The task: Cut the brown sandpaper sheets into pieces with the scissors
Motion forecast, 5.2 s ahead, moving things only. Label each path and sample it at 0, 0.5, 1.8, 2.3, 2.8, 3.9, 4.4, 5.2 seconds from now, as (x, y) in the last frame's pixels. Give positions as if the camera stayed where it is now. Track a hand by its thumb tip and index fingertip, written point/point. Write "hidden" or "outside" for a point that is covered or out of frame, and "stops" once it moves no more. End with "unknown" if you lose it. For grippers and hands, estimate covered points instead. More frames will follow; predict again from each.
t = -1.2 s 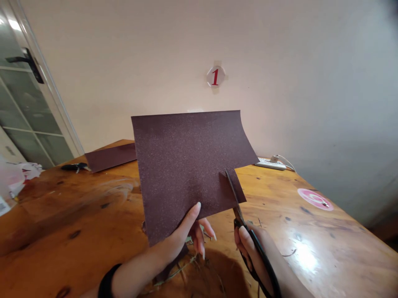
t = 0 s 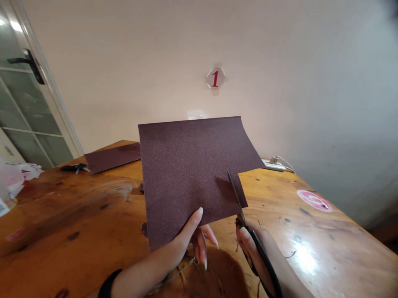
large brown sandpaper sheet: (193, 173) (192, 175) (194, 176) (193, 175) (197, 172) (178, 159) (181, 178) (174, 160)
black-handled scissors: (244, 222) (244, 222) (244, 223) (244, 222) (244, 221) (237, 238) (234, 244) (233, 253)
left hand: (202, 207)/(212, 247) (202, 209)/(213, 248) (201, 209)/(216, 247) (201, 209)/(216, 247) (203, 205)/(211, 239) (156, 182)/(140, 212) (152, 194)/(125, 222) (153, 183)/(146, 206)
right hand: (235, 225)/(241, 246) (238, 225)/(242, 250) (239, 226)/(235, 247) (239, 223)/(232, 245) (237, 221)/(244, 247) unknown

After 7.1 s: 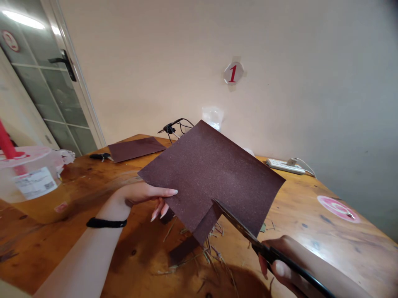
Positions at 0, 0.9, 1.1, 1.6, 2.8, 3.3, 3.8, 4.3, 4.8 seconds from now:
left hand: (178, 191)/(162, 220) (180, 193)/(163, 218) (181, 192)/(164, 217) (180, 193)/(159, 217) (178, 193)/(151, 210) (177, 193)/(152, 213) (177, 193)/(149, 210) (176, 194)/(154, 215) (176, 192)/(152, 212)
right hand: (269, 264)/(281, 278) (260, 264)/(276, 274) (250, 260)/(276, 272) (247, 260)/(272, 273) (254, 255)/(263, 270) (247, 258)/(270, 270) (254, 256)/(269, 267) (249, 259)/(271, 269) (261, 268)/(261, 269)

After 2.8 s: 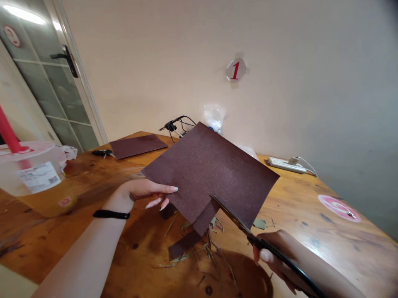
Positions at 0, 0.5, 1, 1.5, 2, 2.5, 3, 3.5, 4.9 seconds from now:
left hand: (179, 189)/(153, 206) (178, 190)/(154, 208) (178, 189)/(151, 206) (177, 190)/(156, 210) (177, 189)/(154, 207) (178, 191)/(158, 212) (177, 189)/(153, 209) (175, 187)/(149, 207) (177, 191)/(152, 209)
right hand: (254, 250)/(263, 265) (247, 253)/(269, 266) (254, 252)/(268, 263) (249, 254)/(270, 264) (261, 262)/(260, 264) (268, 269)/(258, 268) (266, 250)/(253, 271) (263, 252)/(259, 272) (252, 258)/(267, 265)

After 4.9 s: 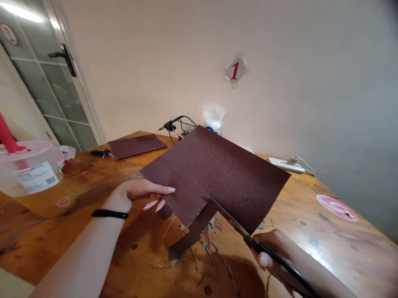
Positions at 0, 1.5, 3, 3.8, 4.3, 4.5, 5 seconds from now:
large brown sandpaper sheet: (210, 177) (206, 179) (205, 179) (206, 177) (204, 177) (204, 178) (205, 171)
left hand: (176, 191)/(151, 210) (177, 192)/(157, 214) (177, 192)/(159, 214) (176, 192)/(156, 217) (175, 192)/(155, 215) (176, 192)/(155, 214) (180, 186)/(164, 207)
right hand: (251, 257)/(265, 264) (257, 252)/(259, 271) (266, 258)/(258, 268) (255, 252)/(255, 266) (251, 250)/(259, 267) (249, 250)/(258, 263) (264, 260)/(255, 263)

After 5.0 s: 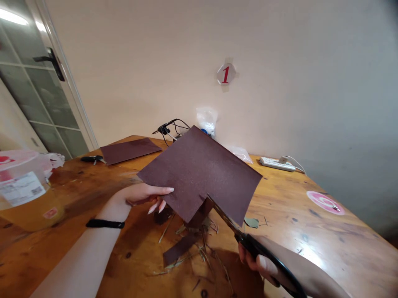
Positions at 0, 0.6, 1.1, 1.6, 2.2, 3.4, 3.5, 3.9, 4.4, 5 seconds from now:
large brown sandpaper sheet: (199, 174) (196, 148) (221, 172) (221, 171) (220, 167) (170, 137) (167, 136) (165, 138) (167, 139) (208, 165)
black-handled scissors: (241, 238) (284, 217) (302, 219) (304, 220) (300, 220) (257, 230) (247, 233) (227, 229) (224, 233) (293, 205)
brown sandpaper strip: hidden (218, 172) (260, 200) (263, 205) (262, 207) (234, 223) (229, 230) (225, 242) (223, 247) (223, 247)
left hand: (175, 190)/(159, 212) (184, 174)/(178, 200) (207, 197)/(206, 238) (207, 198)/(208, 235) (209, 194)/(208, 230) (187, 167)/(185, 191) (186, 166)/(185, 189) (182, 166)/(180, 186) (182, 167)/(183, 188) (205, 189)/(206, 220)
right hand: (257, 260)/(250, 263) (265, 208)/(264, 221) (256, 204)/(268, 213) (260, 204)/(272, 217) (258, 206)/(271, 219) (235, 221)/(243, 227) (230, 227)/(237, 231) (229, 241)/(235, 238) (231, 244)/(232, 241) (269, 198)/(270, 205)

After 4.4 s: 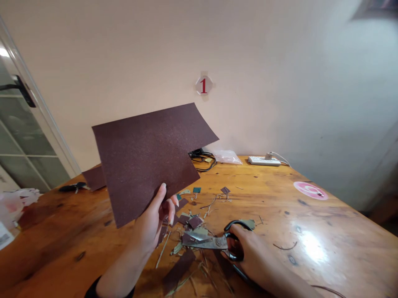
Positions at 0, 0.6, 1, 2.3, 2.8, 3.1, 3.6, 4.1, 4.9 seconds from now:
large brown sandpaper sheet: (152, 157) (197, 176) (221, 196) hidden (309, 163) (309, 161) (308, 164) stops
black-handled scissors: (224, 243) (281, 202) (291, 193) hidden (337, 205) (337, 205) (335, 206) stops
small brown sandpaper square: hidden hidden (157, 194) hidden hidden hidden (165, 196) stops
left hand: (170, 183)/(175, 205) (198, 202)/(203, 233) (213, 221)/(211, 268) (180, 199)/(174, 200) unknown
right hand: (232, 253)/(233, 249) (259, 198)/(262, 205) (267, 191)/(278, 197) unknown

